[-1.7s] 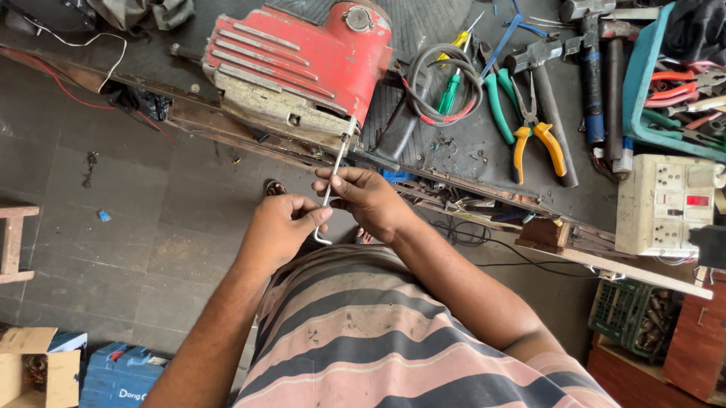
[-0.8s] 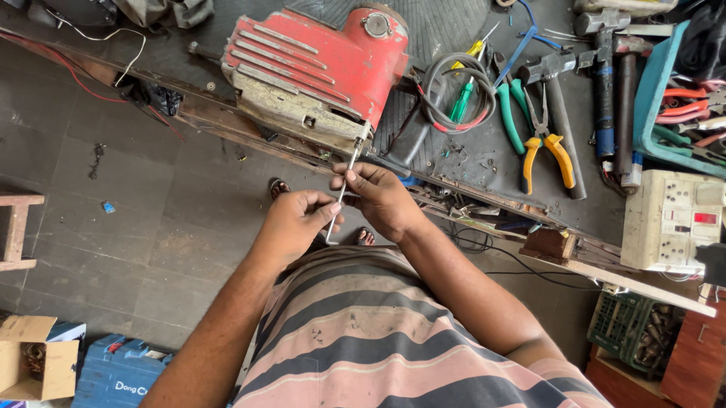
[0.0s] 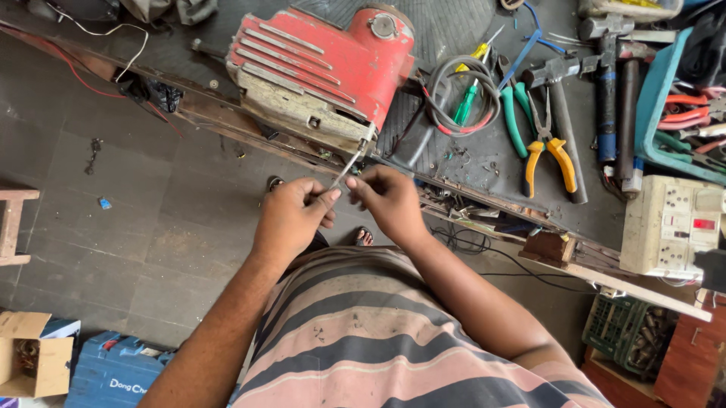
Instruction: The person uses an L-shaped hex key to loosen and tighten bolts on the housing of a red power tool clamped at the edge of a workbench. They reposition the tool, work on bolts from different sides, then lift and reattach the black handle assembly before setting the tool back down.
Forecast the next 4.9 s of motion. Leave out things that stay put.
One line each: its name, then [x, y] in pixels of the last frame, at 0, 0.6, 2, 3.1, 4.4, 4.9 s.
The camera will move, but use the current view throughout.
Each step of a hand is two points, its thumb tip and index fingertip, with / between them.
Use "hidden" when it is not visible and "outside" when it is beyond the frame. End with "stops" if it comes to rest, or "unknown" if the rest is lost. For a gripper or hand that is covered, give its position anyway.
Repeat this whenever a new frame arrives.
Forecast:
silver L-shaped hex key: [340, 178] [347, 177] [341, 178] [348, 175] [342, 206] [330, 199]
left hand: [338, 193]/[333, 203] [347, 190]/[340, 194] [341, 190]/[342, 193] [346, 185]/[343, 181] [348, 190]/[349, 197] [334, 182]/[337, 178]
right hand: [351, 183]/[355, 188] [365, 164]/[373, 147] [368, 160]/[362, 142] [376, 156]/[358, 145] [366, 167]/[361, 146] [345, 213]/[326, 212]

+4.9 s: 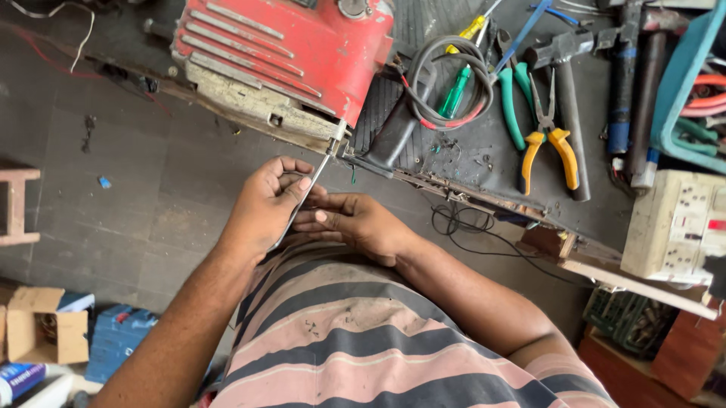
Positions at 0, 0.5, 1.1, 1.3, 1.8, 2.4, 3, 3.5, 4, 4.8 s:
silver L-shaped hex key: [304, 198] [316, 207] [321, 218] [332, 215] [400, 259] [400, 252] [334, 221] [301, 195] [320, 180] [298, 164]
black bolt: [332, 145] [341, 152] [351, 152] [347, 149] hidden hidden outside stops
black bolt: hidden hidden hidden hidden hidden hidden hidden hidden [291, 130] [274, 128]
left hand: [307, 180]/[311, 174] [323, 193]/[325, 194] [301, 170]/[320, 156] [304, 167]/[329, 156] [308, 160]/[325, 161] [316, 173]/[316, 176] outside [252, 184]/[271, 192] [273, 152]/[286, 161] [268, 172]/[265, 141]
right hand: [319, 215]/[301, 211] [308, 212]/[306, 203] [318, 213]/[316, 216] [330, 216]/[325, 220] [402, 256]/[392, 248] [403, 251]/[394, 241] [328, 228]/[327, 217] [302, 202]/[302, 194] [368, 200]/[357, 192] [302, 176]/[310, 166]

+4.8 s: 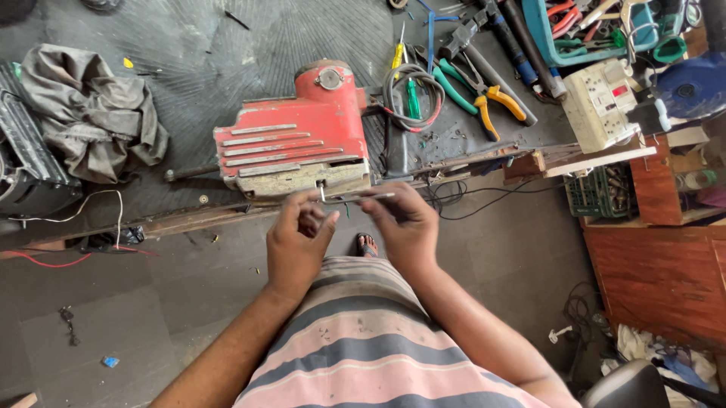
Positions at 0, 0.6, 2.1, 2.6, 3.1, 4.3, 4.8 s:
silver L-shaped hex key: [355, 198] [309, 194] [323, 234] [334, 229] [336, 232] [336, 237] [332, 233]
left hand: [334, 218]/[318, 199] [322, 219]/[322, 220] [335, 241]/[329, 249] [340, 242]/[334, 242] [333, 243]/[344, 246] [337, 245]/[343, 245] [342, 243]/[342, 244]
right hand: [367, 203]/[368, 192] [336, 221]/[334, 207] [325, 207]/[321, 210] [325, 214]/[328, 217] [335, 214]/[324, 219] [333, 219]/[325, 222] [326, 216]/[327, 218]

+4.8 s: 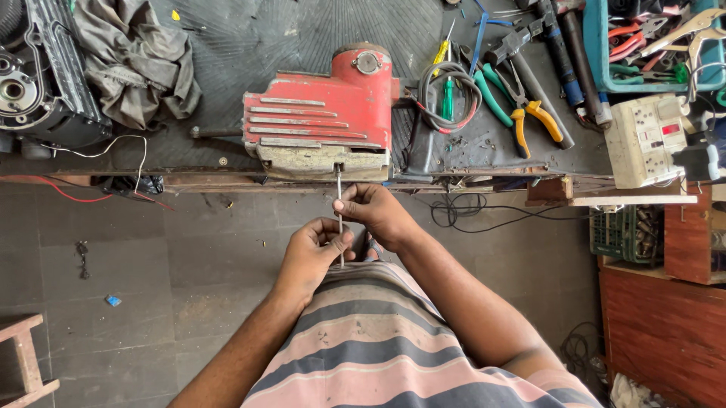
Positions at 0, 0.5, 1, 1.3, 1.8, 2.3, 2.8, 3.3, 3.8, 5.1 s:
silver L-shaped hex key: [340, 220] [338, 221] [342, 221] [343, 223] [360, 222] [414, 232] [419, 239] [418, 217] [356, 228] [272, 214]
left hand: [349, 232]/[348, 233] [336, 226]/[347, 227] [346, 230]/[348, 229] [346, 230]/[349, 228] [331, 191]/[334, 170] [337, 189]/[342, 179] [336, 186]/[337, 172] [307, 66]/[299, 61] outside/[259, 8] [283, 237]/[267, 239]
right hand: [337, 202]/[338, 204] [341, 205]/[333, 204] [335, 206]/[336, 205] [335, 206]/[332, 205] [344, 206]/[353, 210] [413, 217]/[418, 220] [412, 229]/[412, 232] [414, 222]/[412, 219] [362, 221]/[352, 218] [276, 185]/[262, 187]

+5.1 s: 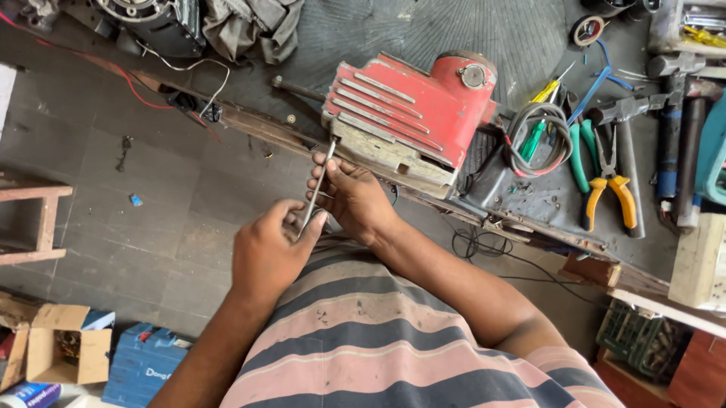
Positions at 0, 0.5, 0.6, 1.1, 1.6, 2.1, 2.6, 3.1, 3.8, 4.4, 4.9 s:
left hand: [320, 219]/[304, 214] [303, 212]/[315, 219] [301, 221]/[303, 227] [310, 234]/[300, 241] [279, 212]/[297, 228] [287, 212]/[307, 238] [285, 221]/[306, 230] [295, 235]/[304, 236] [284, 219]/[294, 202] [268, 219]/[288, 232] [306, 220]/[294, 224]
right hand: [331, 164]/[316, 160] [325, 176]/[309, 169] [325, 175]/[310, 169] [317, 175]/[312, 175] [316, 172]/[314, 174] [321, 173]/[311, 169] [317, 172]/[316, 176] [321, 171]/[311, 168] [323, 170]/[313, 167] [318, 170]/[313, 168] [315, 180]/[311, 174]

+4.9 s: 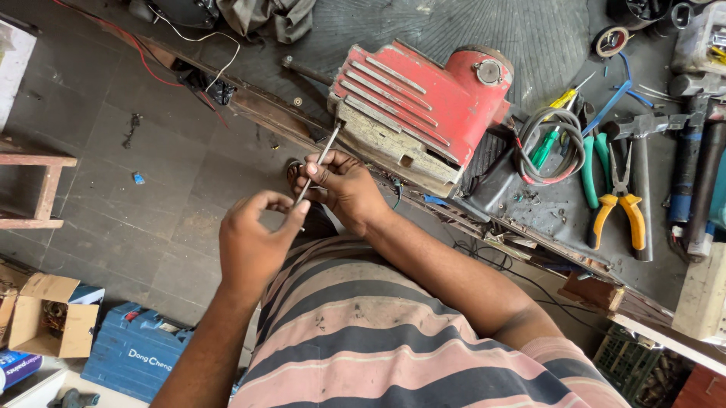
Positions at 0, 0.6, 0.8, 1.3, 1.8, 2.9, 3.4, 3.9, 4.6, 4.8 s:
silver L-shaped hex key: [312, 176] [313, 175] [312, 176] [314, 176] [314, 175] [310, 173] [308, 175] [291, 208] [391, 221] [410, 229]
left hand: [300, 207]/[288, 210] [305, 201]/[300, 204] [308, 199]/[305, 203] [313, 191]/[314, 200] [312, 200]/[302, 198] [308, 197]/[297, 200] [305, 186]/[309, 191] [335, 131]/[322, 129] [344, 142]/[323, 133] [340, 137]/[324, 136]
right hand: [314, 167]/[311, 161] [322, 167]/[308, 159] [317, 166]/[309, 161] [323, 165]/[312, 160] [312, 161]/[309, 167] [314, 164]/[309, 160] [315, 173]/[307, 167] [303, 171]/[307, 155] [389, 230]/[403, 223] [410, 238]/[424, 231]

